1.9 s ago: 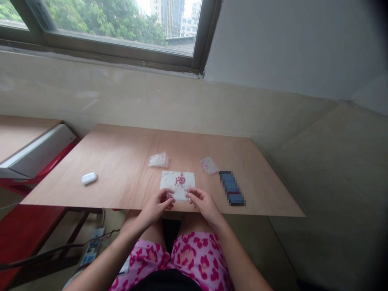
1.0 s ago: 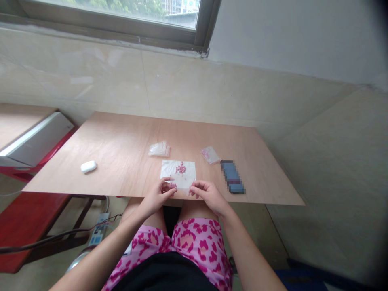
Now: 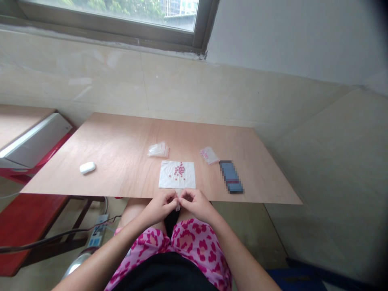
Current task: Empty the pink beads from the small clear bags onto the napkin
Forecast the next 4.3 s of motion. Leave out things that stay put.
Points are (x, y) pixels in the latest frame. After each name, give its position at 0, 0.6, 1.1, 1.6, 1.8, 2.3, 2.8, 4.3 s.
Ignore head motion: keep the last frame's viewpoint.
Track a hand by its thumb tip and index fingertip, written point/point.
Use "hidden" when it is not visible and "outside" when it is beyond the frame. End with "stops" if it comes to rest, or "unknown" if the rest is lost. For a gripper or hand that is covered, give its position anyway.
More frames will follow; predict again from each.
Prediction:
small clear zip bag: (178, 199) (177, 198) (178, 198) (179, 199) (179, 196) (179, 190) (178, 187) (173, 197)
left hand: (178, 200)/(176, 208) (174, 198)/(169, 205) (177, 197)/(176, 206) (180, 207)/(182, 190) (173, 204)/(181, 189) (167, 197)/(175, 180) (168, 181)/(171, 184) (179, 204)/(180, 191)
right hand: (179, 201)/(181, 204) (181, 199)/(184, 202) (181, 198)/(174, 197) (184, 196)/(179, 200) (187, 195)/(185, 204) (185, 194)/(181, 187) (184, 194)/(181, 182) (180, 196)/(174, 196)

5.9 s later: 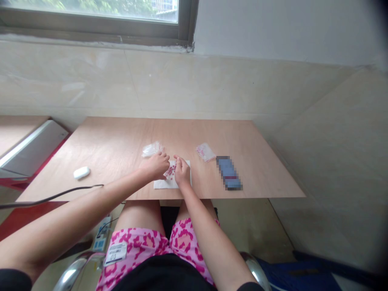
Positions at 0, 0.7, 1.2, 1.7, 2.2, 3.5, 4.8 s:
small clear zip bag: (165, 162) (146, 133) (156, 148) (150, 149) (150, 149) hidden hidden
small clear zip bag: (206, 152) (206, 152) (206, 152) (202, 151) (203, 151) (174, 191) (169, 199)
left hand: (166, 179)/(169, 170) (152, 137)/(152, 131) (161, 155)/(156, 140) (156, 157)/(150, 143) (172, 211)/(177, 202) (166, 192)/(167, 187) (172, 198)/(169, 207)

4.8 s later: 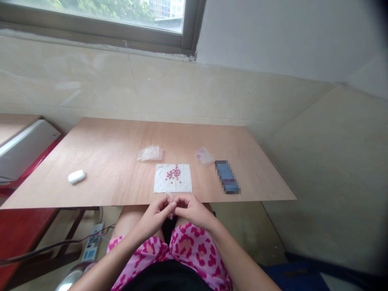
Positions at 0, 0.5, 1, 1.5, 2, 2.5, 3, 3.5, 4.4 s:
left hand: (175, 202)/(172, 212) (174, 201)/(172, 211) (174, 201)/(171, 209) (174, 203)/(168, 213) (172, 205)/(169, 213) (170, 207)/(167, 215) (172, 209)/(168, 215) (172, 204)/(171, 212) (169, 204)/(167, 212)
right hand: (170, 209)/(173, 213) (172, 206)/(174, 208) (172, 204)/(171, 204) (170, 210)/(171, 209) (173, 207)/(172, 211) (175, 209)/(174, 217) (175, 209)/(172, 214) (172, 205)/(173, 211) (175, 206)/(168, 209)

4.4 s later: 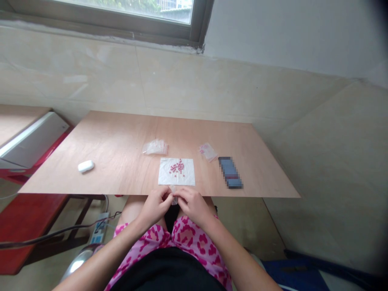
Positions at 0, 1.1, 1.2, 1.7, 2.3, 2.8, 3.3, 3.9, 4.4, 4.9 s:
small clear zip bag: (175, 196) (174, 203) (174, 202) (174, 187) (171, 200) (167, 170) (167, 164) (166, 160) (152, 136) (159, 146)
left hand: (173, 195)/(171, 202) (182, 212)/(184, 195) (177, 209)/(183, 193) (163, 190)/(170, 174) (177, 209)/(181, 190) (169, 181)/(167, 169) (169, 174)/(168, 168) (169, 172)/(169, 163) (159, 139)/(157, 131) (162, 148)/(160, 136)
right hand: (179, 197)/(172, 199) (178, 205)/(179, 210) (178, 205)/(176, 206) (181, 194)/(178, 181) (174, 204)/(173, 203) (187, 163)/(182, 163) (184, 158)/(179, 154) (187, 157)/(181, 154) (171, 147)/(170, 145) (176, 148)/(173, 148)

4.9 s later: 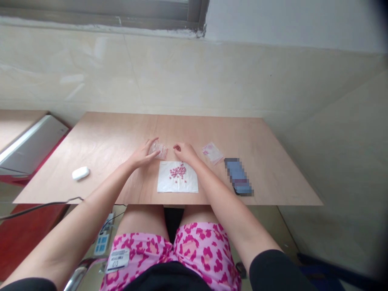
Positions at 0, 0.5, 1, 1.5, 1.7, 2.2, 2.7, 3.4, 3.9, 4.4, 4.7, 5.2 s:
small clear zip bag: (156, 149) (158, 150) (149, 151) stops
small clear zip bag: (212, 153) (212, 153) (212, 153) (212, 153) (212, 153) (209, 152) (202, 155) (177, 191) (175, 193) (174, 204) (174, 207) (174, 208)
pink bead: (175, 149) (182, 153) (179, 161) (174, 167) hidden hidden hidden hidden hidden hidden hidden hidden
left hand: (160, 151)/(158, 138) (163, 153)/(156, 138) (154, 151)/(148, 138) (150, 179)/(151, 171) (152, 196)/(156, 186) (162, 218)/(168, 209) (162, 208)/(166, 197) (170, 200)/(169, 198) (170, 195)/(168, 188) (176, 206)/(173, 220) (176, 206)/(172, 220) (176, 209)/(172, 221)
right hand: (176, 150)/(173, 149) (183, 157)/(179, 154) (181, 162)/(178, 163) (176, 168)/(174, 169) (181, 161)/(179, 163) (211, 161)/(213, 155) (200, 166)/(199, 156) (183, 197)/(185, 188) (182, 199)/(183, 203) (169, 214)/(176, 215) (170, 215)/(172, 222) (170, 216)/(175, 222)

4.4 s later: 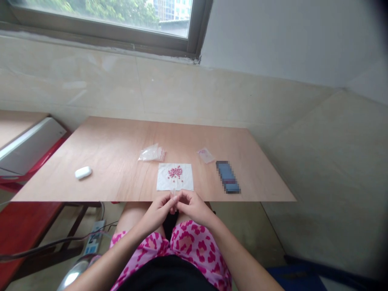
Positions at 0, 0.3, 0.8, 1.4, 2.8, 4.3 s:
small clear zip bag: (175, 196) (175, 199) (175, 200) (175, 200) (175, 201) (172, 208)
left hand: (177, 196)/(174, 209) (177, 197)/(173, 210) (176, 200)/(173, 211) (175, 199)/(174, 211) (170, 202)/(167, 209) (178, 219)/(182, 196)
right hand: (172, 202)/(177, 205) (173, 203)/(174, 209) (173, 204)/(176, 210) (174, 202)/(178, 208) (179, 201)/(179, 204) (176, 207)/(177, 213)

